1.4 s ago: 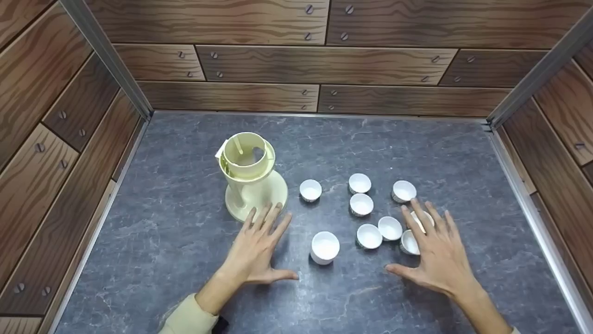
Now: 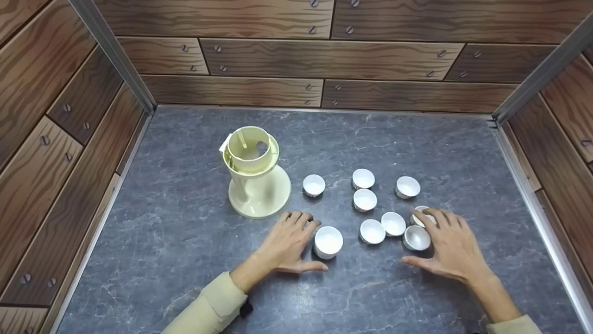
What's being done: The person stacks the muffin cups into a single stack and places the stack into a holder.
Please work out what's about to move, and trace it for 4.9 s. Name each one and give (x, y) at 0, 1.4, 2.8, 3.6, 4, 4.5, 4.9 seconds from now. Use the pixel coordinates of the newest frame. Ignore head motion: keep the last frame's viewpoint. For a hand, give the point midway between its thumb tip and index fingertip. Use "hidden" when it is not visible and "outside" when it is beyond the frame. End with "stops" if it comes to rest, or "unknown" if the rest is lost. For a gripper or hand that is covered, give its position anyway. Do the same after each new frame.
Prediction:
right hand: (413, 238) (428, 247) (424, 244) (423, 243) (423, 243) (425, 241) (418, 236)

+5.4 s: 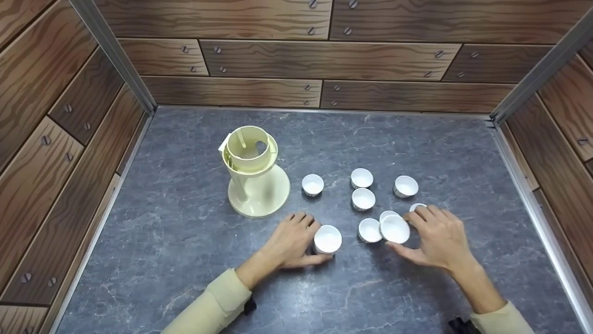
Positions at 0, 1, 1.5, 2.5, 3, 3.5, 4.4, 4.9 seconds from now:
white paper muffin cup: (395, 230) (370, 226) (360, 225) (340, 225) (334, 232) (331, 234) (329, 237) (328, 238)
right hand: (403, 233) (379, 229) (368, 230) (350, 230) (345, 236) (341, 238) stops

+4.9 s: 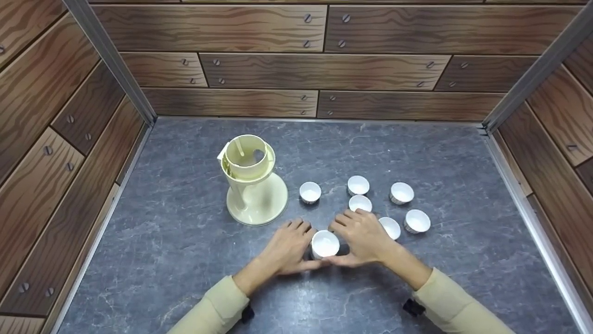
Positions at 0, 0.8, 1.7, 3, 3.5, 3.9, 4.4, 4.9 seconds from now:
right hand: (336, 247) (336, 248) (343, 247) (374, 237) stops

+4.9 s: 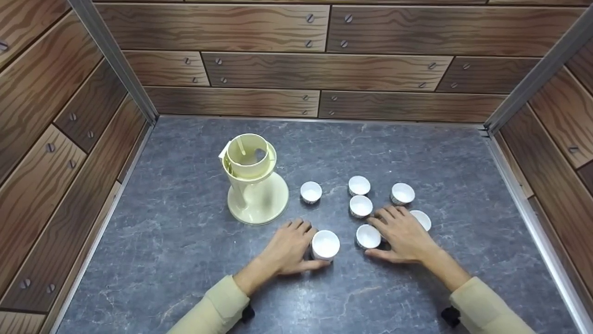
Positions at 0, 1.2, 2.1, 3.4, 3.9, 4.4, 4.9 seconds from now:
white paper muffin cup: (368, 238) (366, 237) (363, 238) (356, 236) (351, 233) (344, 232) (338, 234)
right hand: (373, 238) (372, 240) (370, 240) (362, 237) (357, 236) (352, 235) (346, 237)

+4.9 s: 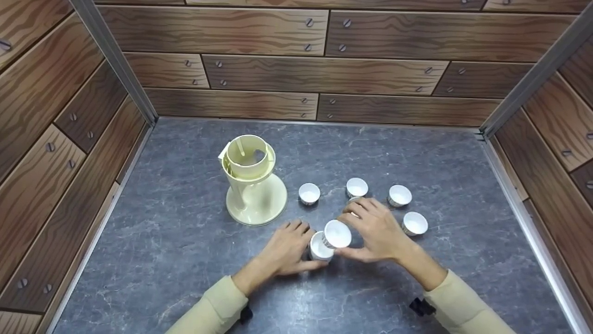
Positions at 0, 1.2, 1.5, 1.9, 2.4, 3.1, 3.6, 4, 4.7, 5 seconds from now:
white paper muffin cup: (336, 235) (327, 241) (326, 242) stops
right hand: (343, 238) (335, 243) (334, 244) (332, 244) (332, 245) (331, 247) (331, 247) (333, 248) (350, 244) (358, 243)

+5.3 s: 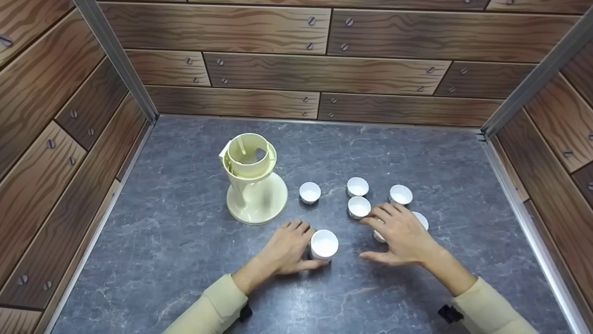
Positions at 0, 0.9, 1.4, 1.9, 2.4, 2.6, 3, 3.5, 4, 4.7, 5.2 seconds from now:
right hand: (367, 240) (380, 237) (384, 232) (387, 231) (388, 231) (389, 231) (389, 232) (388, 233) (385, 234) (381, 235) (378, 234)

